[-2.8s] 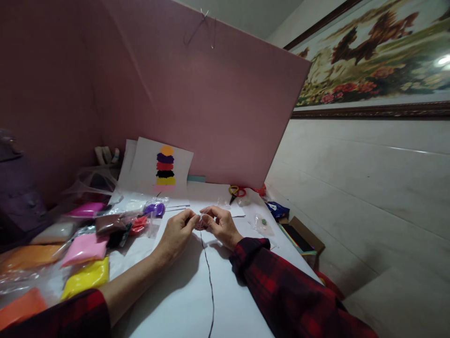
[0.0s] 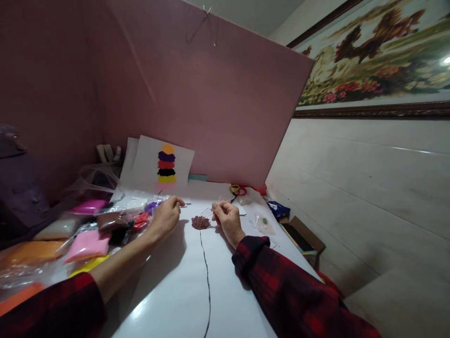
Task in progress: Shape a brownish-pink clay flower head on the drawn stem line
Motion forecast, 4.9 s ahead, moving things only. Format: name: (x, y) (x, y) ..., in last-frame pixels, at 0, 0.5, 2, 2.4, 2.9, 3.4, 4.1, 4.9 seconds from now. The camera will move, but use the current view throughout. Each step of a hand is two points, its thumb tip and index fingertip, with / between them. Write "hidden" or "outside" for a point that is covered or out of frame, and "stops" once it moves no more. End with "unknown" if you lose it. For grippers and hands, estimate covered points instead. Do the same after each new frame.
thin pointed modeling stick: (180, 207) (179, 205) (179, 207) (174, 201) (184, 215) (188, 221) stops
left hand: (180, 206)/(183, 206) (182, 201)/(180, 208) (182, 211)/(180, 209) (178, 202)/(177, 202) (191, 206)/(186, 214) (191, 212)/(190, 217) (192, 209)/(189, 216) (189, 213)/(191, 214)
right hand: (213, 203)/(214, 212) (213, 203)/(214, 211) (212, 203)/(214, 211) (212, 203)/(214, 212) (213, 203)/(214, 211) (216, 202)/(217, 209) (215, 199)/(219, 205) (206, 211)/(209, 210)

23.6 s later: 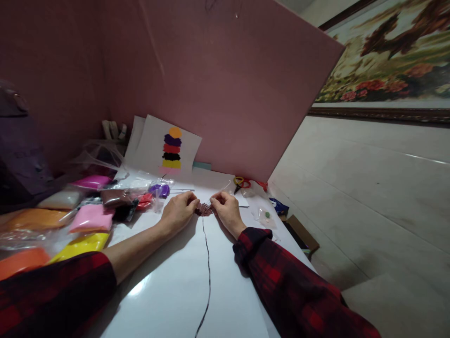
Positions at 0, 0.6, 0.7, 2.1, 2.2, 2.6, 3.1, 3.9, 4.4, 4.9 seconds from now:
left hand: (197, 200)/(197, 206) (197, 201)/(197, 206) (197, 201)/(197, 206) (196, 196)/(194, 205) (195, 197)/(195, 204) (195, 197)/(194, 202) (198, 190)/(191, 206) stops

